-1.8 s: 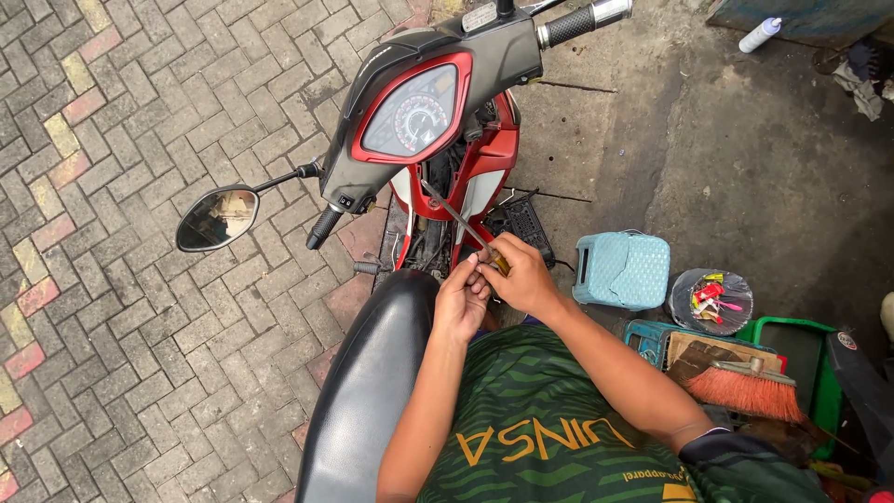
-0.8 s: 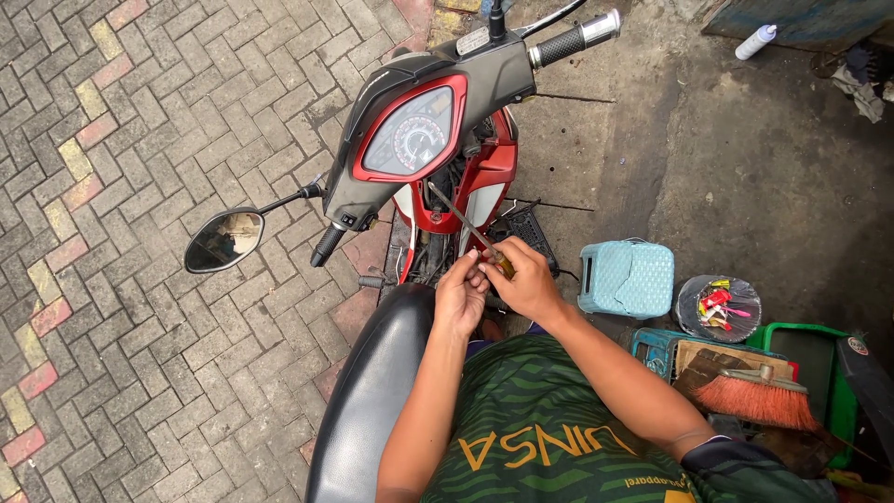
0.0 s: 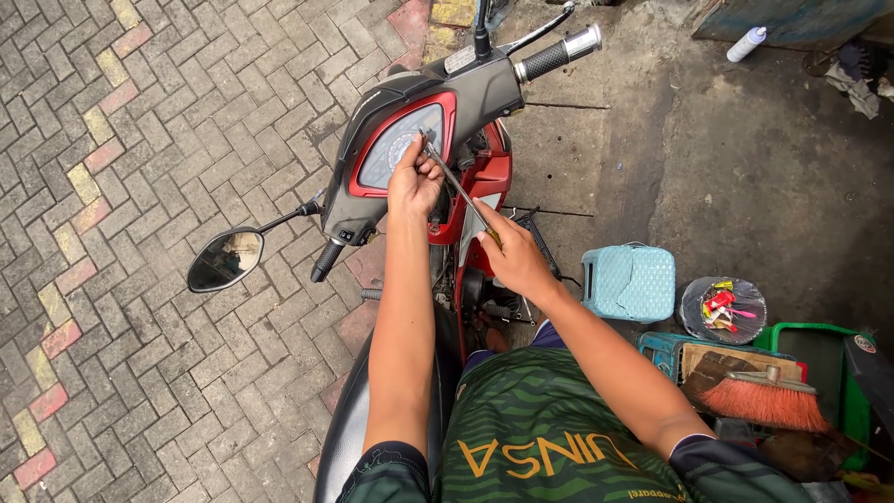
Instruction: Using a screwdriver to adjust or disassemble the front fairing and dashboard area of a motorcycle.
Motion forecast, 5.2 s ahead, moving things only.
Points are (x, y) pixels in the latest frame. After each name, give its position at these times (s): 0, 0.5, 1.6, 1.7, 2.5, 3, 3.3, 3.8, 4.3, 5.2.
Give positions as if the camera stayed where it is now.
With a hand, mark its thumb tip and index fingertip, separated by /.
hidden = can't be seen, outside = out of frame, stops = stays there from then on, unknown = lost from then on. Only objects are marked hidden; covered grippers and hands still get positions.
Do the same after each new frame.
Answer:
yellow-handled screwdriver: (464, 194) (459, 181) (456, 174) (456, 174) (449, 169) (444, 165) (439, 155) (440, 163) (440, 164) (444, 180)
left hand: (418, 136)/(425, 141) (415, 124)/(415, 135) (414, 121)/(410, 136) (413, 120)/(409, 135) (412, 113)/(411, 129) (408, 112)/(409, 127) (401, 119)/(410, 126) (397, 123)/(376, 90) (388, 120)/(382, 101) (389, 117)/(384, 97)
right hand: (483, 231)/(474, 196) (473, 215)/(463, 178) (469, 205)/(460, 171) (467, 205)/(459, 170) (458, 203)/(451, 166) (451, 204)/(445, 168) (449, 189)/(445, 162) (446, 199)/(451, 184) (455, 196)/(454, 185) (445, 187)/(443, 185)

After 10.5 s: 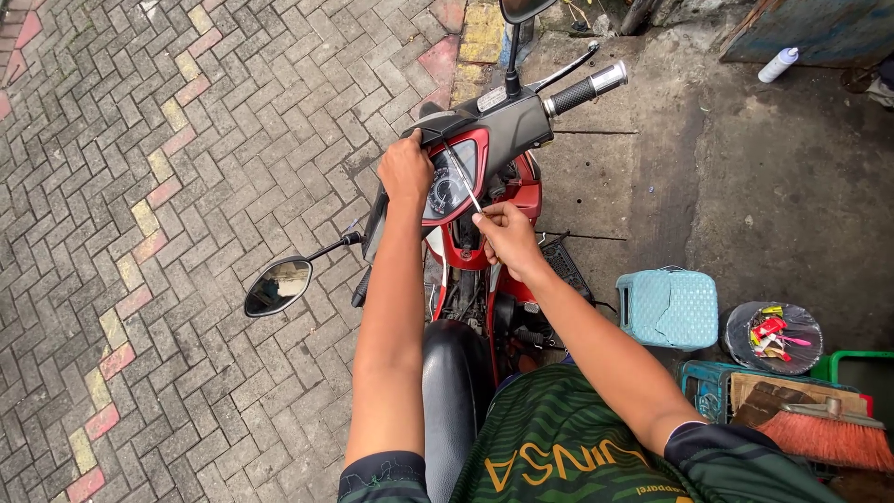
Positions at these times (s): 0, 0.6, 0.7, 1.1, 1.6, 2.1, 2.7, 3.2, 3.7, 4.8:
yellow-handled screwdriver: (475, 203) (474, 195) (474, 196) (474, 212) (528, 276) (496, 297) (491, 310) (482, 311) (485, 310) (453, 253)
left hand: (422, 151)/(417, 134) (422, 152)/(416, 133) (422, 152)/(416, 133) (422, 150)/(414, 131) (459, 314)/(465, 298) (448, 329)/(440, 315) (428, 303)/(421, 286) (423, 284)/(416, 267) (426, 285)/(421, 268) (419, 209)/(414, 189)
right hand: (477, 216)/(482, 215) (484, 211)/(479, 204) (483, 211)/(478, 204) (484, 232)/(481, 225) (542, 298)/(537, 291) (515, 316)/(508, 309) (520, 330)/(511, 316) (510, 330)/(500, 316) (510, 331)/(502, 316) (463, 276)/(453, 248)

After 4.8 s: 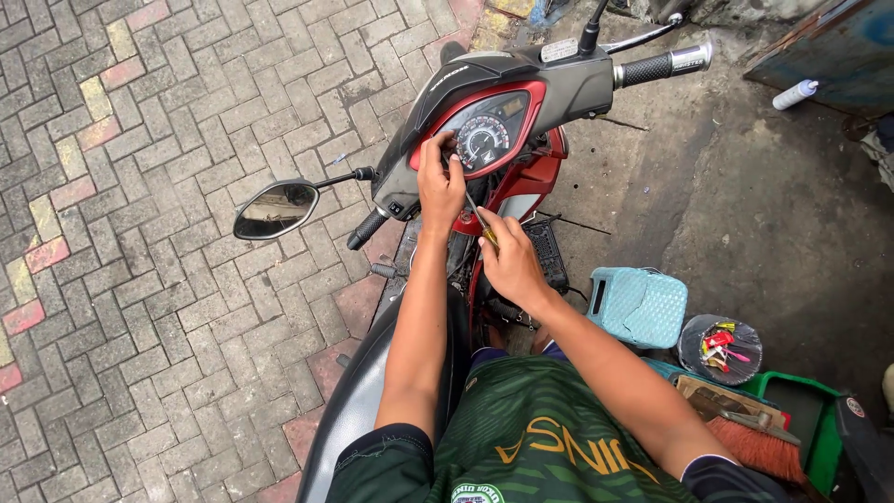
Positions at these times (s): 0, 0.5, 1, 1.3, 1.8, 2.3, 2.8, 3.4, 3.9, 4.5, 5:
yellow-handled screwdriver: (478, 214) (467, 212) (465, 210) (464, 209) (463, 206) (455, 205) (457, 207) (462, 207) stops
left hand: (451, 158)/(453, 134) (451, 154)/(450, 123) (451, 152)/(450, 123) (450, 151)/(449, 123) (449, 147)/(449, 119) (422, 144)/(403, 102) (423, 142)/(417, 110) stops
right hand: (483, 241)/(478, 209) (470, 231)/(468, 204) (470, 229)/(467, 204) (469, 229)/(466, 204) (467, 224)/(464, 199) (463, 220)/(456, 200) (459, 220)/(458, 221) (474, 209)/(460, 226) (470, 213)/(468, 224) (467, 215)/(469, 227) (474, 212)/(469, 228)

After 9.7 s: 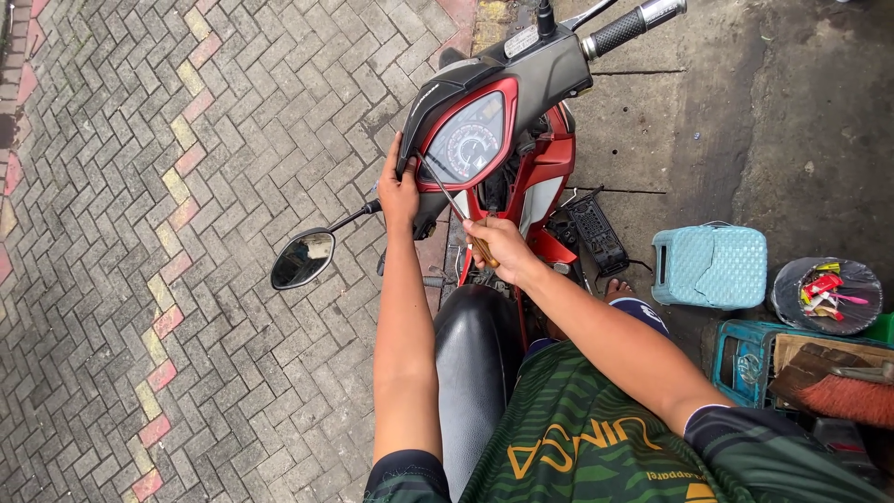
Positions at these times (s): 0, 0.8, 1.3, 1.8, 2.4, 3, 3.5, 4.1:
right hand: (465, 220)/(469, 231) (462, 221)/(471, 233) (461, 222)/(469, 236) (463, 220)/(466, 234) (467, 220)/(457, 230) (460, 231)/(460, 215) (459, 225)/(456, 215) (493, 237)/(488, 222)

